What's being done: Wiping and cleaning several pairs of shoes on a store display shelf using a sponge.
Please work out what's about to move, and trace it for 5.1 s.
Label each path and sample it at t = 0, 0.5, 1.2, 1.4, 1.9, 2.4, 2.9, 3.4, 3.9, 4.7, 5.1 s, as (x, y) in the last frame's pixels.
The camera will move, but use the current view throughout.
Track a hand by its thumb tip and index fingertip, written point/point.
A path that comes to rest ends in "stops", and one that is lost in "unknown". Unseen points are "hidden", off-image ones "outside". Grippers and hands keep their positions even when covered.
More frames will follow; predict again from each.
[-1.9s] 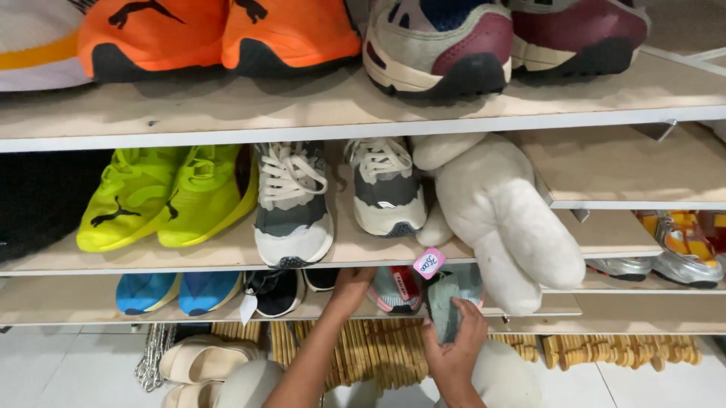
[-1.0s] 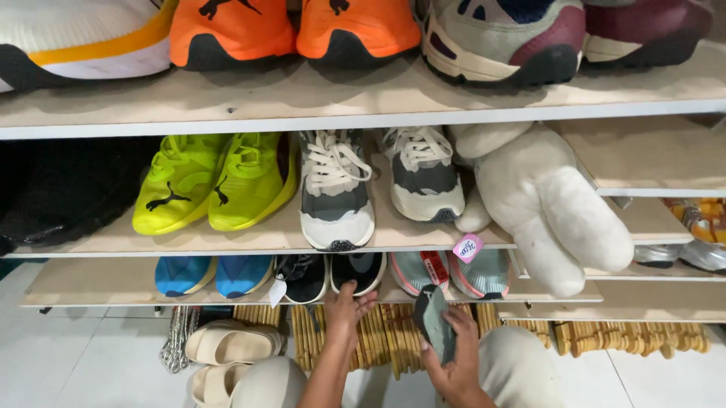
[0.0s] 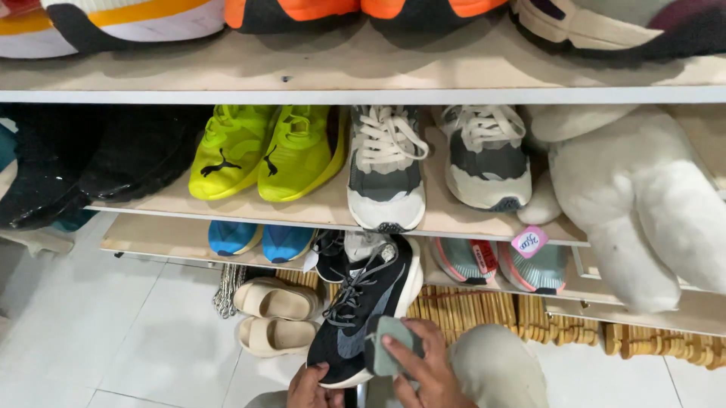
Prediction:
gray-green sponge: (391, 346) (328, 393) (348, 358) (412, 250) (360, 327) (366, 327) (419, 257) (407, 268) (393, 282) (393, 243) (403, 236)
black sneaker with paper stuffing: (365, 308) (360, 279) (355, 287) (354, 294) (356, 285) (358, 285) (370, 297) (384, 280) (377, 294) (380, 292) (339, 302)
left hand: (324, 363)/(333, 352) (313, 343)/(322, 332) (306, 344)/(315, 329) (308, 342)/(319, 329) (305, 342)/(318, 335) (311, 341)/(323, 338) (342, 338)/(341, 318) (350, 352)/(328, 321) (357, 357)/(326, 324) (358, 359)/(329, 324) (303, 350)/(291, 326)
right hand: (403, 368)/(395, 330) (348, 359)/(336, 345) (349, 361)/(331, 354) (403, 273)/(386, 256) (369, 345)/(349, 323) (372, 328)/(360, 303) (417, 269)/(424, 242) (436, 303)/(441, 295) (404, 301)/(382, 270) (408, 258)/(396, 230) (411, 245)/(414, 226)

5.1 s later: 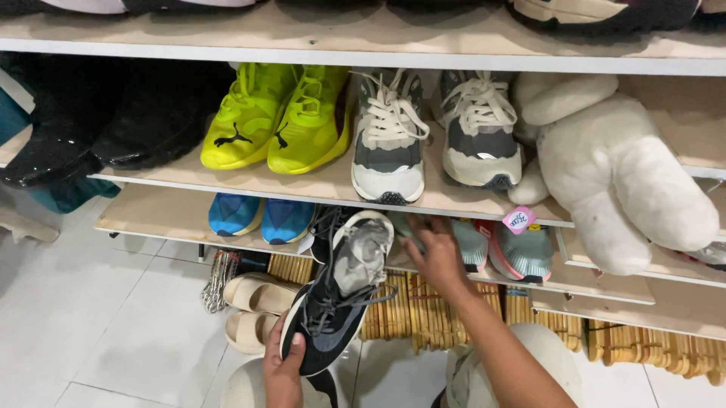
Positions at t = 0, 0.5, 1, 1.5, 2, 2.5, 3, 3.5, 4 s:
black sneaker with paper stuffing: (338, 292) (357, 303) (361, 298) (371, 297) (382, 297) (381, 300) (370, 304) (368, 323) (373, 330)
left hand: (301, 334)/(291, 312) (317, 340)/(306, 318) (326, 339)/(306, 315) (349, 357)/(323, 332) (376, 334)/(354, 310) (366, 332)/(353, 303) (363, 323)/(354, 306) (363, 337)/(354, 316) (368, 342)/(356, 321)
right hand: (410, 238)/(413, 221) (425, 242)/(419, 220) (424, 263)/(410, 249) (435, 268)/(418, 248) (433, 251)/(428, 247) (425, 266)/(424, 251) (413, 280)/(401, 271) (406, 300)/(395, 288) (408, 287)/(395, 269)

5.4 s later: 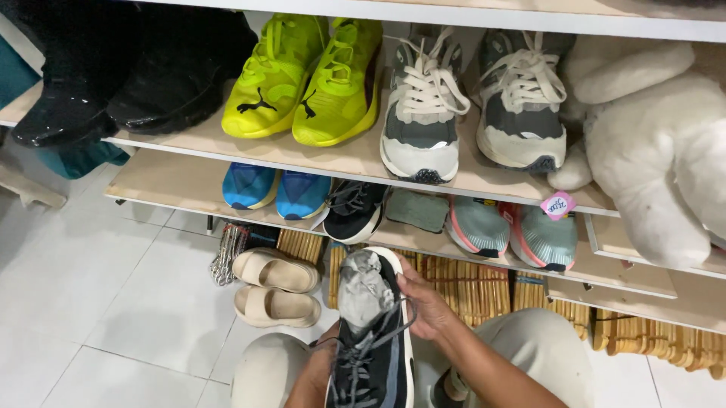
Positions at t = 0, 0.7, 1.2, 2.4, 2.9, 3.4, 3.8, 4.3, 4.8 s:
gray-green sponge: (416, 210) (416, 210) (415, 209) (419, 240) (438, 219) (372, 290) (388, 252) (418, 211) (413, 210)
black sneaker with paper stuffing: (372, 331) (365, 284) (347, 285) (353, 296) (367, 306) (401, 270) (381, 279) (384, 284) (392, 277)
left hand: (349, 324)/(366, 318) (323, 325)/(331, 304) (310, 330)/(314, 302) (314, 337)/(316, 308) (326, 342)/(321, 308) (358, 341)/(339, 303) (353, 341)/(332, 300) stops
right hand: (397, 276)/(380, 256) (415, 231)/(417, 221) (404, 230)/(402, 204) (406, 270)/(399, 245) (449, 241)/(442, 214) (380, 311)/(366, 280) (387, 284)/(371, 252) (413, 236)/(403, 211) (419, 228)/(411, 208)

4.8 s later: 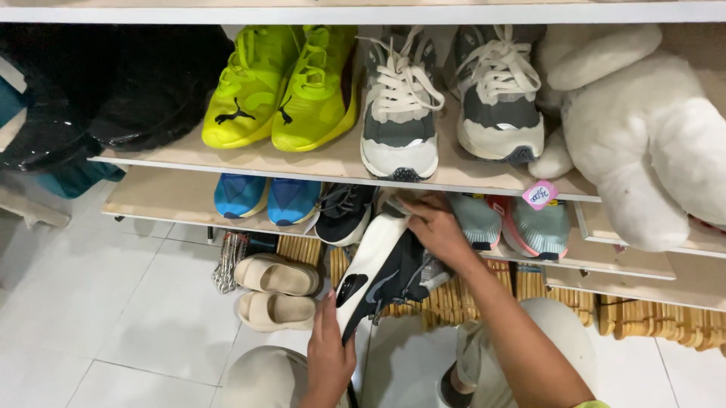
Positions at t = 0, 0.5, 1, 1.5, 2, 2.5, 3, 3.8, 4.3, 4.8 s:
gray-green sponge: (397, 205) (431, 249) (421, 244) (428, 220) (477, 248) (436, 264) (433, 256) (416, 272) (456, 295) (407, 328)
black sneaker with paper stuffing: (386, 272) (359, 292) (351, 295) (376, 289) (423, 261) (416, 217) (406, 204) stops
black sneaker with white tag: (344, 213) (344, 213) (344, 213) (344, 213) (344, 213) (344, 213) (344, 213) (345, 207) (351, 295) (401, 347)
left hand: (350, 333)/(327, 294) (327, 337)/(334, 312) (331, 352)/(351, 339) (348, 346)/(358, 325) (382, 293)/(375, 272) (390, 232)/(384, 220) (399, 228)/(381, 215) (349, 223)/(349, 221) (319, 340)/(339, 342) (343, 356)/(357, 336)
right hand: (411, 221)/(402, 201) (428, 268)/(436, 236) (415, 277)/(428, 249) (432, 237)/(437, 207) (475, 264)/(489, 234) (434, 283)/(448, 252) (428, 275)/(448, 247) (411, 290)/(430, 262) (465, 300)/(470, 276) (419, 353)/(392, 333)

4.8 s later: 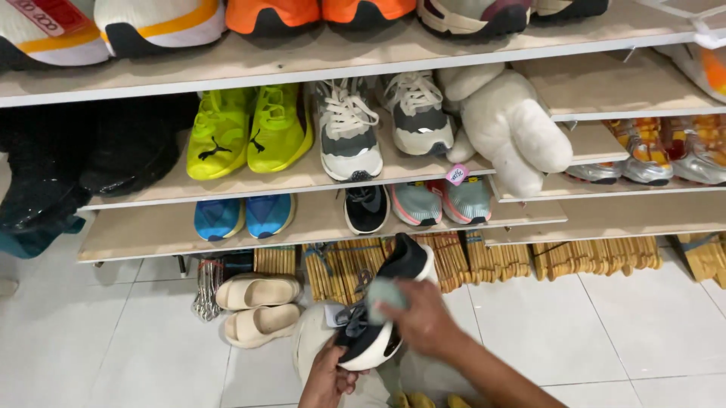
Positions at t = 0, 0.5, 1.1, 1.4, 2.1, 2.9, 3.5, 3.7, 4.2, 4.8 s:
gray-green sponge: (386, 300) (429, 252) (374, 322) (358, 358) (422, 246) (388, 278) (390, 278) (416, 259) (428, 250) (367, 328)
black sneaker with white tag: (383, 304) (382, 300) (388, 294) (388, 290) (378, 300) (381, 298) (382, 299) (386, 298) (386, 295) (394, 282)
right hand: (399, 319)/(376, 305) (429, 282)/(411, 263) (382, 333)/(365, 324) (383, 355)/(361, 348) (431, 267)/(418, 241) (393, 300)/(382, 280) (393, 303)/(385, 279) (420, 279)/(411, 258) (434, 274)/(425, 248) (387, 340)/(367, 325)

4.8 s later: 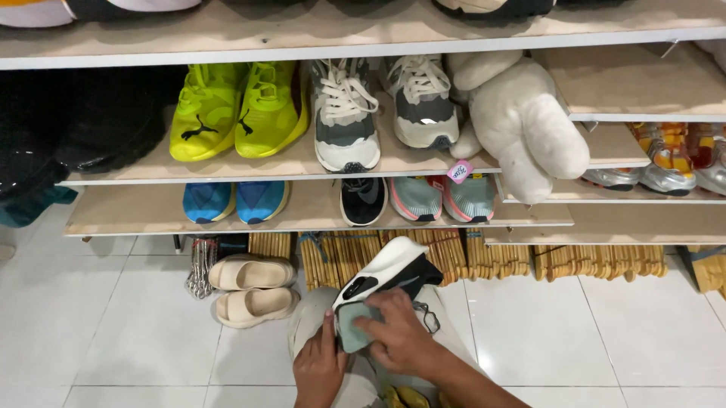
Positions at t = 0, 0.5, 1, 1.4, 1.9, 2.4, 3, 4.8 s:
gray-green sponge: (357, 325) (434, 260) (414, 260) (368, 287) (357, 339) (392, 318) (349, 264) (383, 245)
black sneaker with white tag: (386, 286) (378, 294) (349, 301) (336, 296) (326, 289) (308, 281) (332, 314) hidden
left hand: (339, 344)/(326, 314) (351, 325)/(315, 293) (309, 328)/(297, 307) (306, 334)/(310, 318) (300, 332)/(308, 322) (288, 329)/(269, 310) (312, 355)/(287, 337) unknown
right hand: (377, 339)/(357, 323) (440, 265)/(431, 252) (410, 284)/(417, 259) (378, 309)/(374, 280) (375, 345)/(356, 316) (403, 346)/(375, 316) (348, 295)/(344, 267) (391, 265)/(387, 236)

